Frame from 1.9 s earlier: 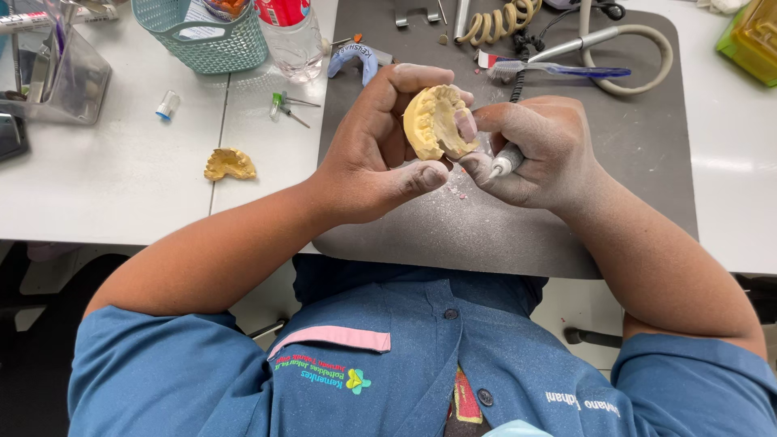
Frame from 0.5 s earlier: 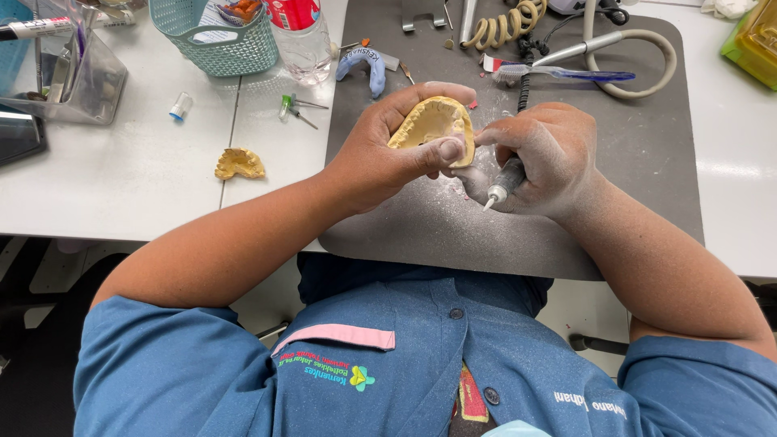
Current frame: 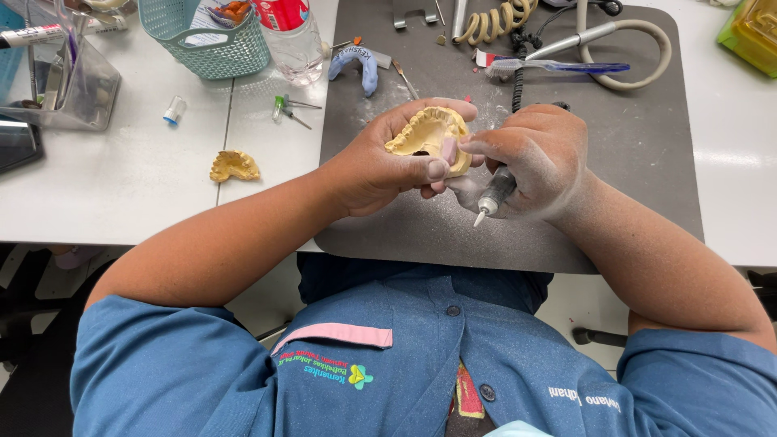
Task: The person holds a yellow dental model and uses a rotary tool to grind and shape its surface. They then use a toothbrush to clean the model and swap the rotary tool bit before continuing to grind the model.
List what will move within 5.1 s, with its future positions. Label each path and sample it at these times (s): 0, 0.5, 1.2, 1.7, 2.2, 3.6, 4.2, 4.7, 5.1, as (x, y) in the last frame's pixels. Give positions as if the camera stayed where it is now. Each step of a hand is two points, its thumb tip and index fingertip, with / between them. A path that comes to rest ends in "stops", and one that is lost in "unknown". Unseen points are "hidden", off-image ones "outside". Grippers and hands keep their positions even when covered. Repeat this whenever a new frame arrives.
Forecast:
yellow dental model with pink insert: (430, 137) (431, 123) (423, 96) (429, 103) (424, 96) (452, 128) (448, 142) stops
black rotary handpiece: (498, 189) (506, 169) (517, 124) (505, 141) (507, 118) (515, 121) (503, 133) stops
left hand: (443, 167)/(470, 110) (455, 153)/(457, 88) (447, 129)/(447, 61) (447, 134)/(451, 69) (442, 131)/(431, 68) (451, 186)/(459, 89) (452, 191)/(463, 105) stops
right hand: (446, 189)/(470, 144) (455, 163)/(471, 108) (474, 107)/(489, 83) (458, 134)/(477, 99) (466, 120)/(495, 99) (465, 157)/(514, 128) (458, 178)/(511, 140) stops

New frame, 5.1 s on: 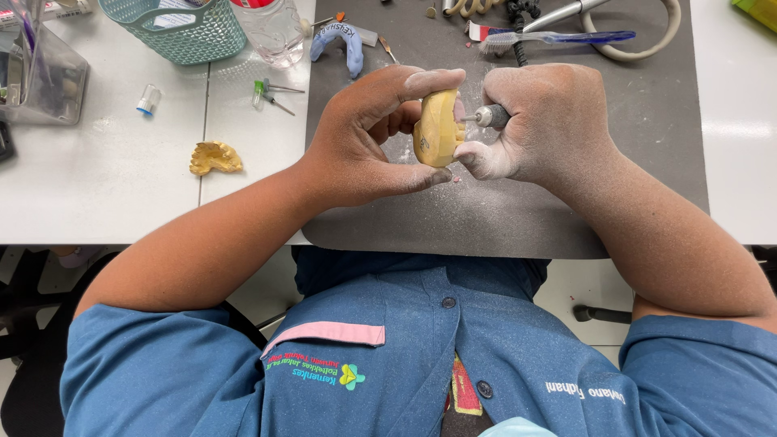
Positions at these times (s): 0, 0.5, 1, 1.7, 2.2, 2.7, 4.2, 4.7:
right hand: (448, 163)/(511, 125) (449, 160)/(509, 123) (447, 162)/(509, 127) (451, 166)/(514, 128) (450, 164)/(515, 128) (452, 165)/(516, 129) (452, 179)/(513, 127) (447, 171)/(513, 129)

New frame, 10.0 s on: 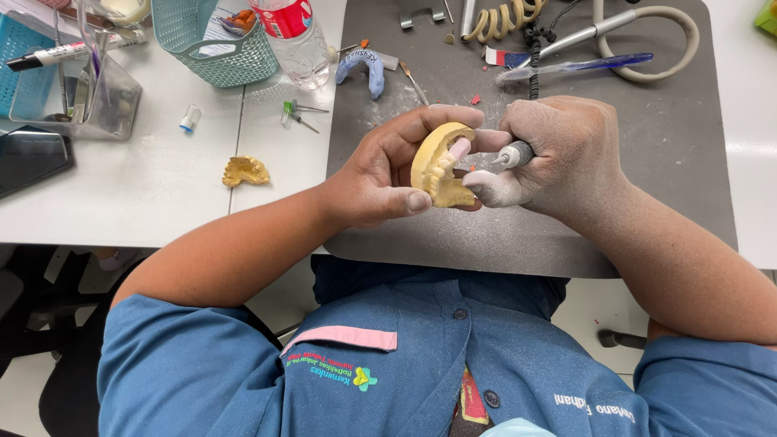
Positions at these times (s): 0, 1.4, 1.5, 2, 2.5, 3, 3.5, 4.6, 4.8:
black rotary handpiece: (516, 154) (510, 146) (508, 144) (504, 146) (502, 149) (500, 149) (501, 147) (497, 150) (494, 157)
left hand: (426, 202)/(470, 122) (446, 209)/(470, 123) (444, 209)/(470, 126) (445, 207)/(469, 126) (444, 206)/(465, 126) (450, 205)/(467, 124) (444, 207)/(467, 125) stops
right hand: (457, 193)/(525, 160) (454, 186)/(517, 147) (455, 187)/(518, 148) (455, 192)/(521, 155) (456, 194)/(520, 159) (455, 199)/(522, 159) (460, 204)/(525, 159) (460, 214)/(529, 160) (457, 215)/(529, 164)

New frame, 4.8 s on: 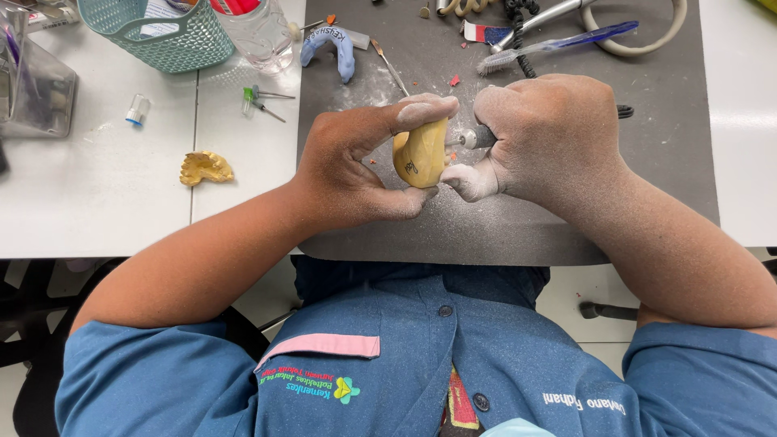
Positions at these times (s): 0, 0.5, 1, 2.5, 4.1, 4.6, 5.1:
yellow dental model with pink insert: (420, 154) (422, 149) (431, 152) (419, 145) (405, 113) (412, 133) (396, 120)
black rotary handpiece: (481, 137) (481, 132) (491, 129) (529, 64) (514, 138) stops
blue and clear toothbrush: (559, 45) (559, 45) (559, 45) (559, 45) (559, 45) (556, 45) (581, 4)
left hand: (427, 191)/(449, 105) (426, 189)/(450, 103) (432, 198)/(463, 107) (405, 174)/(447, 69) (408, 128)/(404, 99) (410, 145)/(415, 113) (420, 132)/(418, 92)
right hand: (442, 203)/(518, 143) (441, 198)/(517, 141) (440, 194)/(518, 140) (488, 75)/(531, 82) (504, 102)/(519, 77) (592, 42)/(597, 25) (580, 30)/(605, 17)

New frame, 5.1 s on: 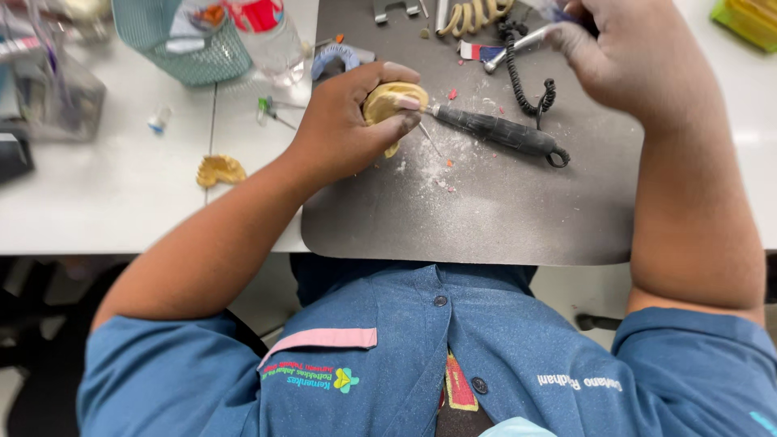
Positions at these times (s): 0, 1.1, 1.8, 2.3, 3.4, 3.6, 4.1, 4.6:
yellow dental model with pink insert: (393, 109) (413, 127) (416, 135) (411, 137) (420, 114) (421, 120) (424, 120) (419, 108)
blue and clear toothbrush: (549, 11) (501, 85) (491, 99) (497, 101) (506, 76) (517, 94) (500, 96) (506, 65)
left hand: (414, 120)/(413, 85) (427, 143)/(431, 110) (423, 149)/(435, 121) (430, 154)/(433, 129) (425, 149)/(447, 81) (423, 155)/(446, 83) (412, 131)/(443, 78) (386, 78)/(440, 79)
right hand: (550, 35)/(572, 26) (515, 75)/(522, 67) (500, 87)/(508, 80) (511, 88)/(516, 77) (523, 72)/(534, 71) (536, 84)/(543, 85) (517, 91)/(527, 85) (517, 56)/(531, 51)

